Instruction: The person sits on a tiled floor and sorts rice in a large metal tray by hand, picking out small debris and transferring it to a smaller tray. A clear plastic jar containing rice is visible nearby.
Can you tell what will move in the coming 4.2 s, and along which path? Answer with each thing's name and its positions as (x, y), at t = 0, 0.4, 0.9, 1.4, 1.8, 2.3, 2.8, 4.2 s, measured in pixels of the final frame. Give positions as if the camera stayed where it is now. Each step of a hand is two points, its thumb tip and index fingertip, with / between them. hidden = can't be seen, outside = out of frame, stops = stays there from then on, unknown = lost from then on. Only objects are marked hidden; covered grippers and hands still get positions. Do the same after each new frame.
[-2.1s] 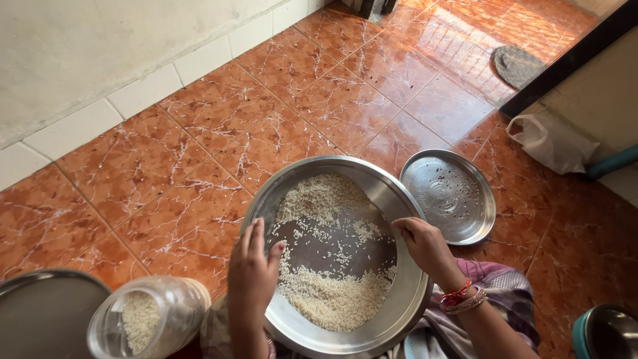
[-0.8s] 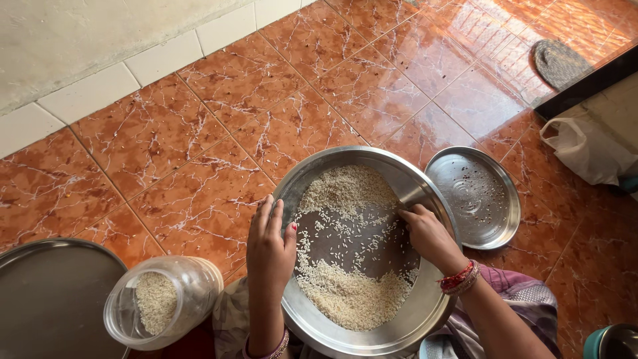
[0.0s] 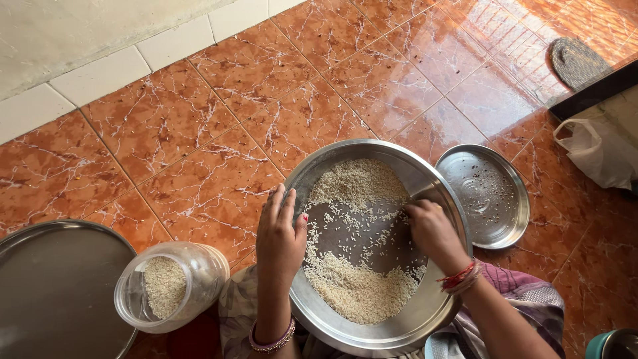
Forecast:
right hand: (414, 217)/(405, 206) (380, 249)/(359, 247) (346, 251)/(332, 250) (319, 230)/(312, 229) (347, 297)/(323, 301) (337, 219)/(322, 209) (377, 223)/(369, 222) (412, 233)/(410, 227)

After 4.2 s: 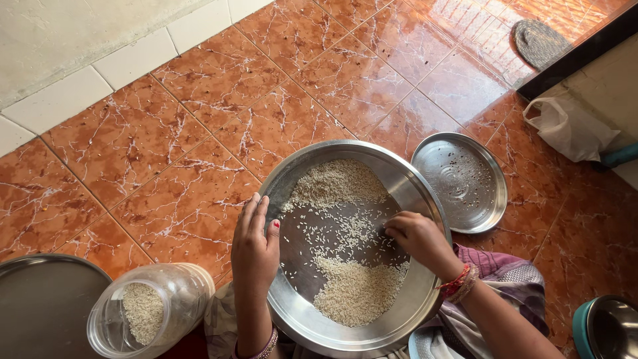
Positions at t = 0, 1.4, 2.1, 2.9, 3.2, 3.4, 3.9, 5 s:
large round metal tray: (351, 249) (352, 253) (350, 250) (346, 252) (352, 252) (353, 253) (352, 252) (365, 247)
left hand: (274, 221)/(263, 198) (275, 222)/(263, 198) (272, 221)/(261, 198) (270, 219)/(261, 197) (272, 220)/(261, 198) (272, 221)/(261, 201) (318, 237)/(316, 222) (336, 241)/(340, 242)
right hand: (390, 231)/(387, 225) (356, 248)/(347, 239) (303, 266)/(288, 261) (392, 201)/(388, 199) (430, 200)/(428, 191) (416, 214)/(414, 204) (421, 211)/(415, 201) (425, 214)/(419, 207)

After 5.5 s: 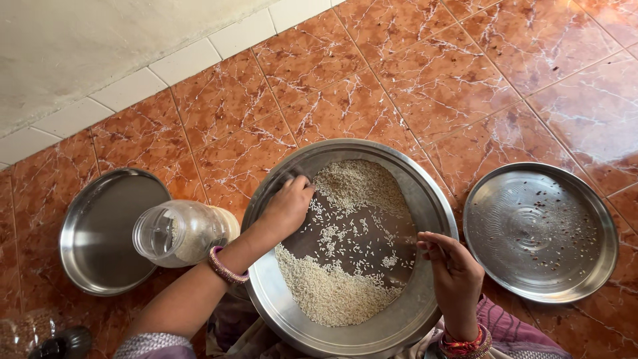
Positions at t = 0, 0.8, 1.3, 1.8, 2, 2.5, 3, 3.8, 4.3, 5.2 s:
left hand: (307, 197)/(312, 190) (306, 209)/(310, 200) (322, 234)/(333, 233) (375, 250)/(381, 245) (377, 250)/(378, 245) (385, 225)/(389, 218) (315, 210)/(321, 196) (338, 296)/(344, 292) (292, 217)/(295, 210) (273, 201)/(263, 176)
right hand: (430, 244)/(427, 233) (428, 245)/(426, 234) (427, 245)/(424, 234) (427, 245)/(423, 234) (426, 245)/(422, 233) (428, 245)/(422, 233) (431, 245)/(425, 234) (429, 246)/(424, 236) (432, 247)/(426, 237) (421, 236)/(461, 216)

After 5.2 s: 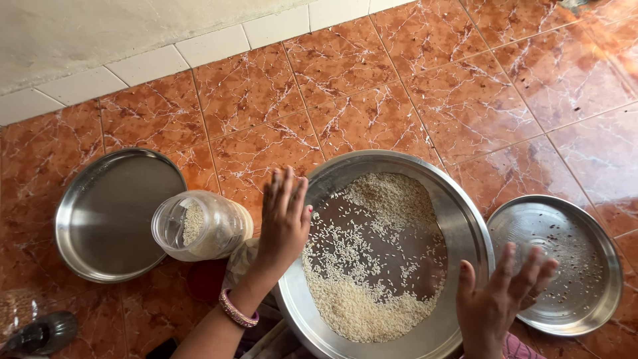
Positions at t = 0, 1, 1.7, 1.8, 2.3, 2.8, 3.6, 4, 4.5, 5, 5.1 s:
large round metal tray: (385, 263) (367, 264) (367, 264) (367, 264) (372, 265) (376, 263) stops
left hand: (309, 205)/(303, 177) (305, 207)/(290, 170) (305, 202)/(288, 168) (307, 204)/(293, 169) (310, 205)/(304, 176) (317, 238)/(322, 221) (373, 263)/(380, 262) (391, 251)/(393, 255) (402, 289)/(409, 289) (375, 226)/(393, 228) (374, 233)/(383, 238)
right hand: (464, 260)/(510, 245) (435, 254)/(488, 236) (433, 251)/(478, 228) (436, 253)/(484, 230) (447, 254)/(481, 233) (453, 255)/(476, 235) (455, 257)/(474, 237) stops

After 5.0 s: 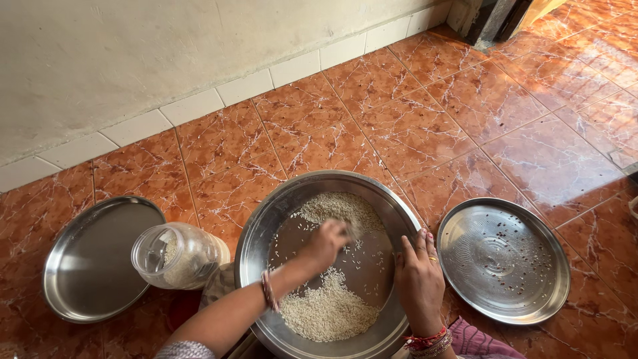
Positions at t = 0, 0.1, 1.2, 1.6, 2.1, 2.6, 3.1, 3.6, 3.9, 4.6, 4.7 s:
left hand: (333, 239)/(350, 239) (333, 246)/(342, 250) (340, 286)/(333, 267) (316, 292)/(321, 293) (278, 253)/(289, 255) (314, 251)/(312, 247) (312, 241)/(307, 240) (278, 193)/(279, 183) (288, 246)/(289, 225) (348, 246)/(353, 244) (352, 247)/(353, 246)

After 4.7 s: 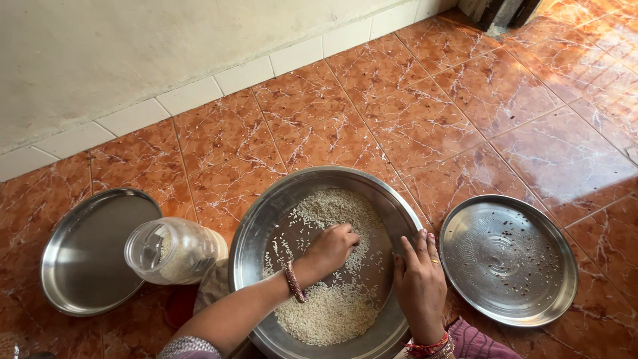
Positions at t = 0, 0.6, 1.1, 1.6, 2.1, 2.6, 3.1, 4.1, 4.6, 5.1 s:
left hand: (351, 247)/(352, 245) (360, 237)/(358, 236) (357, 248)/(355, 243) (360, 246)/(370, 241) (309, 231)/(310, 227) (323, 267)/(323, 271) (354, 262)/(354, 264) (297, 278)/(306, 275) (274, 257)/(281, 247) (277, 244)/(279, 239)

